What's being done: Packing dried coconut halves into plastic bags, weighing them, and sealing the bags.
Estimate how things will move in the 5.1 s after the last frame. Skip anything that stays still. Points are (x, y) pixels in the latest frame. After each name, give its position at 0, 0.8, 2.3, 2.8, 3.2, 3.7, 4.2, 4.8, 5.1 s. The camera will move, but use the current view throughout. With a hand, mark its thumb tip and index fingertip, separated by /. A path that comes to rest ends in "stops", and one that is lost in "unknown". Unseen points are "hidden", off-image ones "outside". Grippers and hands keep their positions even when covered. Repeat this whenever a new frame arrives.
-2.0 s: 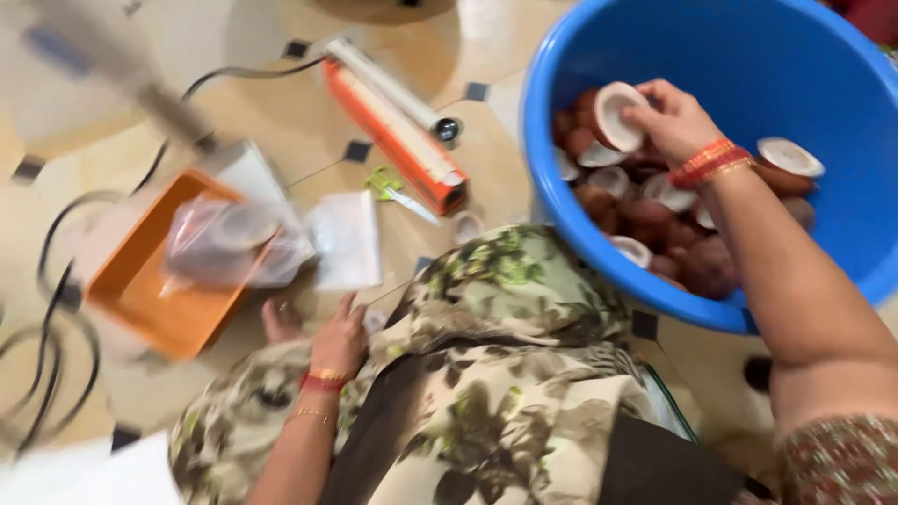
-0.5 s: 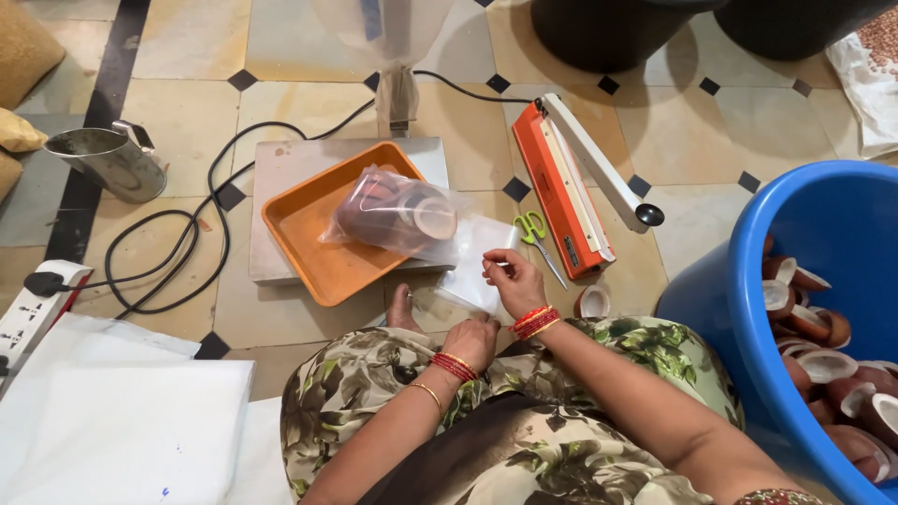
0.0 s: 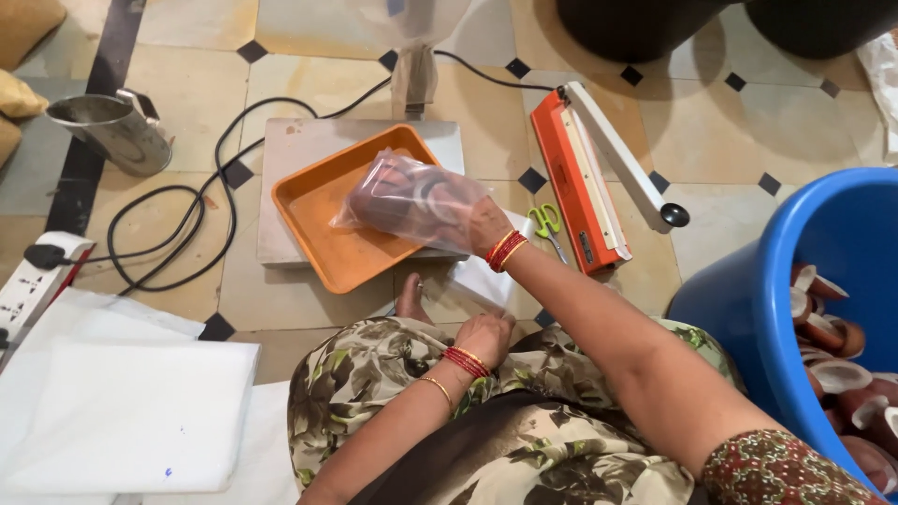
clear plastic bag filled with coconut halves: (414, 203) (396, 201) (386, 196) (393, 197) (392, 199) (396, 195) (436, 167) (578, 320) (522, 323)
left hand: (501, 334)/(508, 327) (502, 337)/(511, 328) (513, 338)/(517, 330) (514, 332)/(518, 327) (501, 320)/(502, 318) (437, 265)/(431, 234) (431, 183)/(428, 176) (542, 324)/(528, 322) (520, 365)/(512, 354)
right hand: (440, 229)/(434, 198) (444, 223)/(442, 212) (424, 232)/(423, 214) (455, 235)/(444, 219) (532, 284)/(530, 277) (529, 288)/(523, 278) (541, 287)/(534, 276) (645, 287)/(636, 278) (537, 344)/(520, 336)

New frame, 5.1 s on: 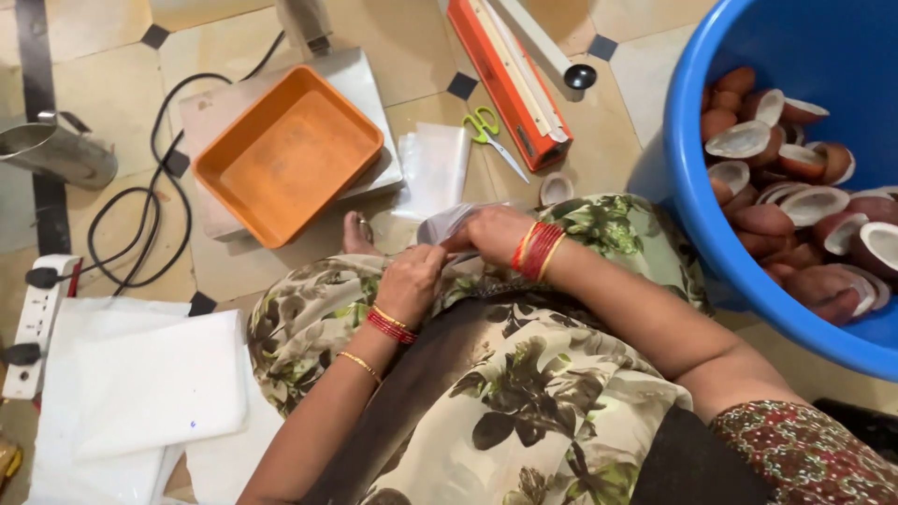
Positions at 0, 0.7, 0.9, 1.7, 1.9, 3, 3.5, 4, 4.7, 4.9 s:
clear plastic bag filled with coconut halves: (449, 229) (431, 230) (419, 232) (460, 221) (459, 221) (461, 174) (489, 141) (484, 108) (460, 95) (461, 95)
orange heat sealer with white lever: (512, 77) (512, 77) (512, 77) (512, 77) (512, 77) (512, 77) (512, 77) (512, 77) (480, 56) (484, 60)
left hand: (449, 268)/(440, 260) (441, 270)/(428, 267) (436, 267)/(422, 265) (415, 216)/(404, 217) (416, 211)/(410, 207) (419, 138)/(414, 134) (470, 164)/(468, 177) (471, 123)/(459, 130) (449, 103)/(449, 104) (451, 101)/(444, 109)
right hand: (471, 245)/(455, 242) (461, 266)/(458, 246) (460, 257)/(455, 242) (507, 196)/(526, 191) (507, 201)/(513, 193) (486, 162)/(497, 154) (526, 116)/(536, 103) (539, 93)/(548, 95) (523, 85)/(541, 69) (522, 91)/(539, 79)

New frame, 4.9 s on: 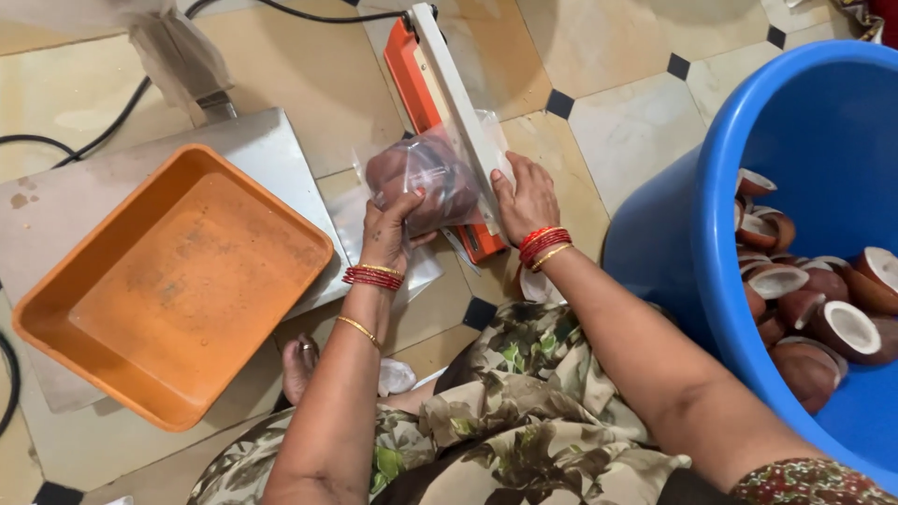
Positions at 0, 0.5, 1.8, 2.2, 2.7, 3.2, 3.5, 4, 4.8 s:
clear plastic bag filled with coconut halves: (425, 178) (429, 175) (413, 175) (400, 181) (336, 242) (292, 222) (355, 242) (373, 254) (401, 268)
green-handled scissors: (454, 228) (454, 228) (454, 228) (454, 228) (501, 211) (582, 182) (499, 256) (491, 250) (526, 211)
orange heat sealer with white lever: (448, 129) (450, 125) (459, 144) stops
left hand: (419, 193)/(398, 184) (421, 191)/(400, 183) (401, 188)/(383, 182) (361, 213)/(367, 187) (281, 320)/(289, 271) (264, 295)/(261, 238) (340, 297)/(301, 236) (364, 300)/(331, 239) (416, 315)/(362, 249)
right hand: (497, 174)/(510, 154) (505, 165)/(518, 157) (441, 280)/(436, 251) (430, 251)/(431, 229) (413, 223)/(400, 196) (518, 208)/(512, 201) (442, 271)/(436, 256) (461, 249)/(463, 237) (478, 228)/(472, 218)

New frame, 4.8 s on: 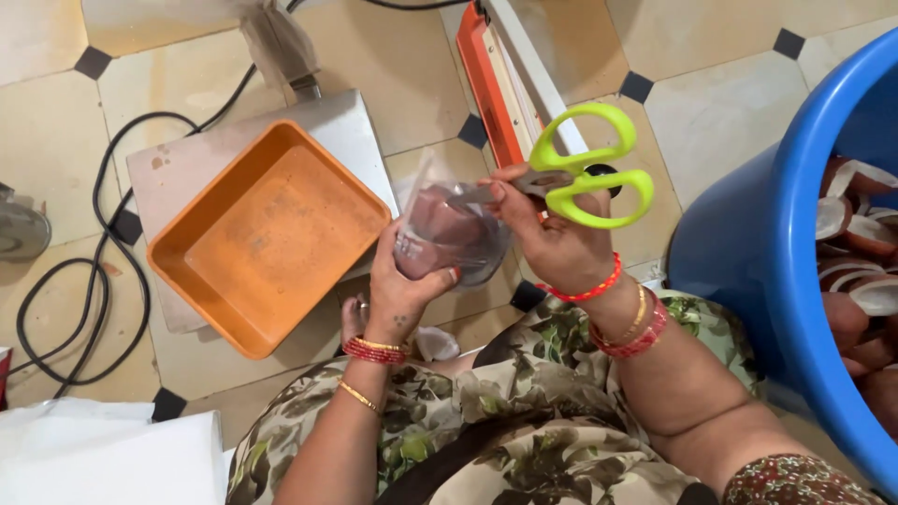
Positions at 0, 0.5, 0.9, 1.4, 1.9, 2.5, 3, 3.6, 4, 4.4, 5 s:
clear plastic bag filled with coconut halves: (449, 231) (462, 227) (473, 239) (478, 248) (476, 243) (481, 248) (486, 247) (472, 243) (487, 238) (476, 242) (452, 226)
green-handled scissors: (558, 177) (636, 143) (498, 164) (475, 177) (482, 169) (483, 198) (502, 217) (448, 230) (519, 178) (493, 196) (641, 217)
left hand: (457, 274)/(417, 212) (461, 275)/(419, 213) (465, 276)/(468, 228) (463, 278)/(457, 240) (467, 271)/(460, 242) (473, 289)/(454, 240) (470, 276)/(453, 229) (459, 269)/(444, 230) (474, 288)/(441, 245) (476, 259)/(452, 254) (474, 302)/(434, 225)
right hand: (507, 190)/(502, 180) (552, 162)/(546, 155) (477, 191)/(478, 188) (457, 204)/(460, 201) (479, 184)/(483, 181) (477, 217)/(480, 211) (490, 242)/(501, 240) (452, 229)/(454, 222) (514, 188)/(527, 192) (498, 206)/(496, 214) (599, 173)/(577, 183)

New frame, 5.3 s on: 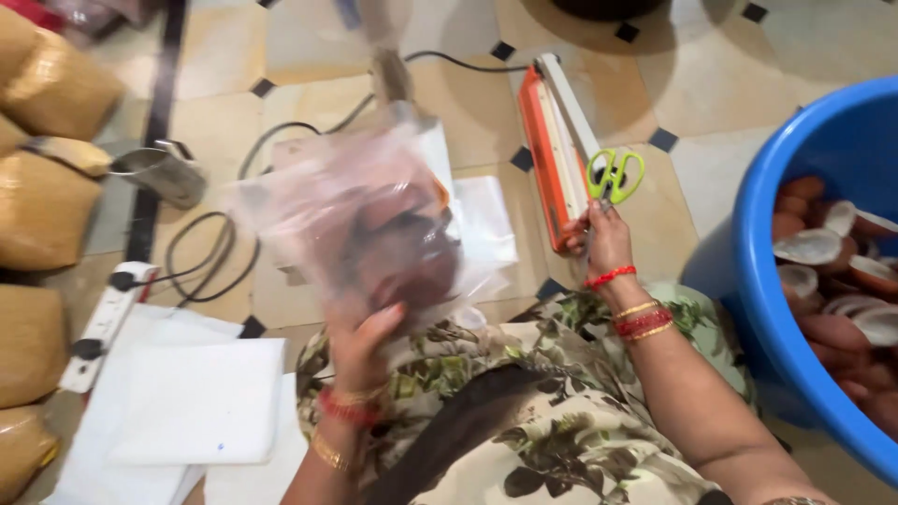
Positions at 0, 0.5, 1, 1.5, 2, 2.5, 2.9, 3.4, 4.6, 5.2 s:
clear plastic bag filled with coconut halves: (376, 231) outside hidden hidden hidden hidden hidden hidden hidden hidden
green-handled scissors: (608, 192) (583, 226) (522, 263) (478, 281) (470, 272) stops
empty clear plastic bag: hidden hidden hidden hidden hidden hidden (212, 388) (324, 327) (553, 261) (577, 292)
left hand: (395, 318)/(378, 259) outside (309, 309)/(286, 287) (290, 413)/(262, 405) (264, 413)/(264, 412) (273, 402)/(272, 390) (276, 406)/(275, 404) (354, 334)/(348, 331) (546, 334)/(579, 302) (527, 325)/(563, 276)
right hand: (596, 202)/(588, 214) (573, 230)/(566, 245) (532, 267)/(536, 274) (523, 276)/(516, 266) (522, 275)/(521, 265) (522, 278)/(521, 267) (524, 279)/(523, 267) (467, 287)/(463, 273) (531, 329)/(534, 316) (801, 323)/(774, 283)

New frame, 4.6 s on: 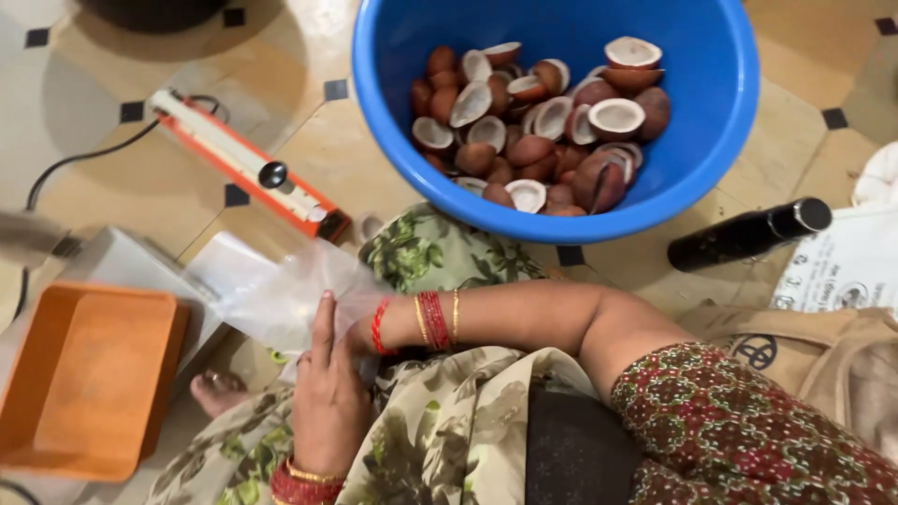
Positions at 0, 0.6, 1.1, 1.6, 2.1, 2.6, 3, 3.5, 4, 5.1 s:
empty clear plastic bag: (306, 297) (351, 301) (350, 297) (346, 300) stops
dried coconut half: hidden hidden hidden hidden hidden hidden hidden hidden (509, 129) (468, 146)
left hand: (340, 368)/(341, 321) (331, 367)/(323, 303) (335, 366)/(331, 302) (339, 368)/(331, 304) (341, 368)/(333, 304) (334, 374)/(328, 306) (336, 372)/(331, 310) (340, 372)/(334, 310) (340, 373)/(333, 313) (334, 375)/(326, 312)
right hand: (346, 361)/(346, 343) (546, 167)/(513, 149) (539, 111)/(518, 89) (498, 208)/(496, 172) (484, 198)/(495, 177) (509, 191)/(499, 190) (517, 125)/(512, 104) (541, 92)/(539, 82) (531, 137)/(519, 122) (481, 144)/(474, 135)

